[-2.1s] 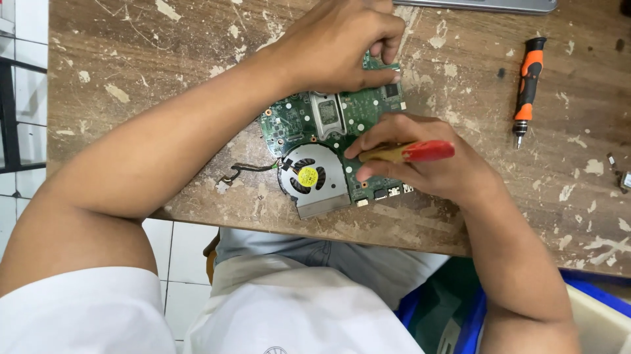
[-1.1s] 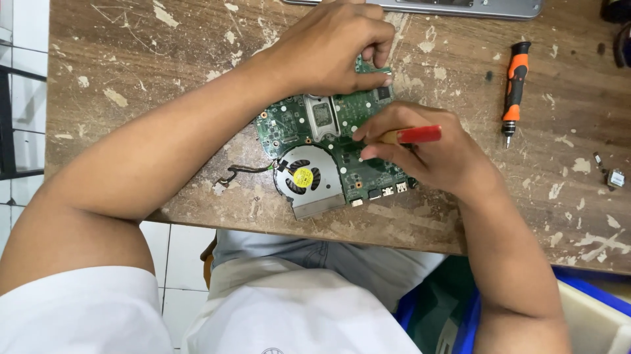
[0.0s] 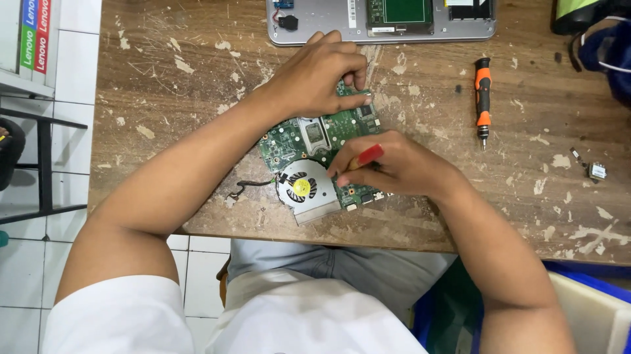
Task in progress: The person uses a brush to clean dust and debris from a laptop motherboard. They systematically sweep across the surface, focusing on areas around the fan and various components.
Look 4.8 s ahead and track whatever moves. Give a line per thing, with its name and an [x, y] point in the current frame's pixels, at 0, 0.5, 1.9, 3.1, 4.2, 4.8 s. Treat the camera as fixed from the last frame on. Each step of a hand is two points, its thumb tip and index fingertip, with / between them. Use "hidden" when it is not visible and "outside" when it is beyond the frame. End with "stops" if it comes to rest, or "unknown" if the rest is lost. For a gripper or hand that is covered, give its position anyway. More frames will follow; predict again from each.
wooden brush with red handle tip: [358, 162] [376, 138] [384, 131] [382, 132] [374, 165] [389, 140]
right hand: [340, 182]/[331, 175] [354, 159]/[351, 157] [366, 152]/[376, 143] [350, 137]/[354, 132] [358, 189]/[357, 184] [373, 159]/[368, 157]

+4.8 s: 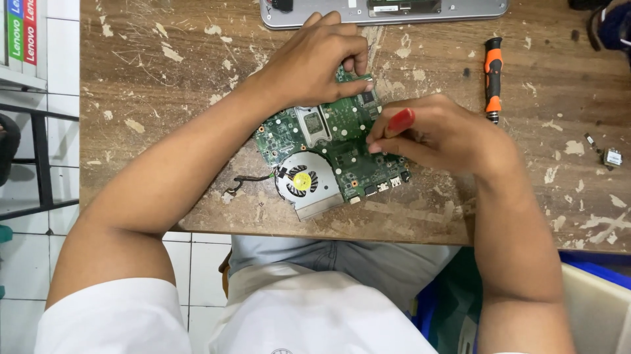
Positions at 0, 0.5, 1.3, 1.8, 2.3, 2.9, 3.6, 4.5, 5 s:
wooden brush with red handle tip: [392, 130] [387, 134] [391, 117] [390, 147] [386, 134] [393, 139] [410, 116] [403, 108] [429, 89]
right hand: [375, 151]/[369, 149] [366, 155]/[361, 147] [366, 132]/[369, 122] [377, 174]/[380, 167] [364, 153]/[361, 143] [375, 159]/[371, 153] [394, 139]/[398, 131] [384, 132]/[404, 127] [390, 82]/[411, 93]

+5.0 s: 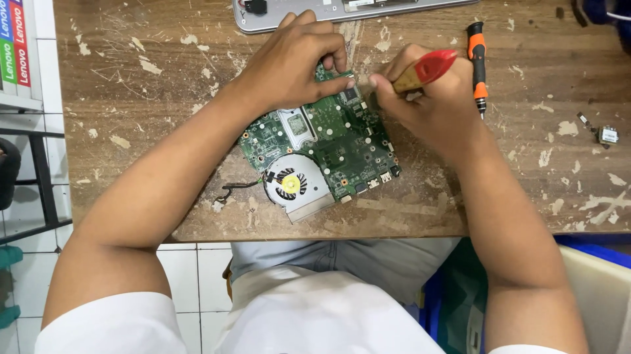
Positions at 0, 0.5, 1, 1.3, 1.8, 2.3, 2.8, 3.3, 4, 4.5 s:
wooden brush with red handle tip: [408, 83] [410, 75] [409, 80] [399, 94] [393, 76] [406, 66] [394, 80] [388, 86] stops
right hand: [369, 79]/[390, 88] [374, 74]/[398, 86] [375, 84]/[395, 96] [364, 105]/[388, 109] [354, 94]/[357, 84] [365, 76]/[379, 70] [361, 95]/[374, 100] [356, 100]/[371, 102] [351, 100]/[362, 91] [352, 99]/[359, 94]

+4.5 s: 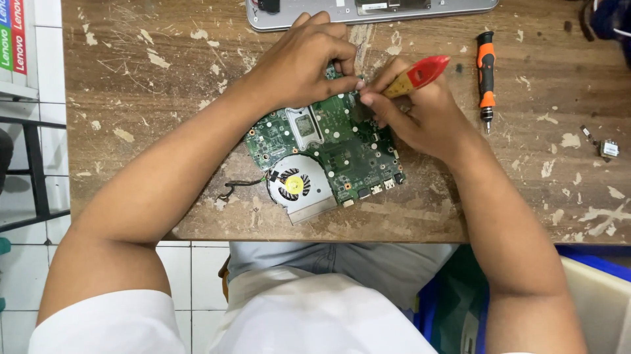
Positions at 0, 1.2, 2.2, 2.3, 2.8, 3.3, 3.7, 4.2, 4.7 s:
wooden brush with red handle tip: [400, 86] [399, 100] [427, 65] [425, 69] [408, 91] [397, 90] [401, 91] [414, 68] [416, 73]
right hand: [364, 101]/[371, 96] [360, 120]/[371, 108] [390, 68]/[401, 73] [380, 75]/[390, 81] [365, 96]/[371, 86] [359, 100]/[366, 86] [364, 113]/[370, 109] [373, 90]/[378, 88] [366, 85]/[380, 74]

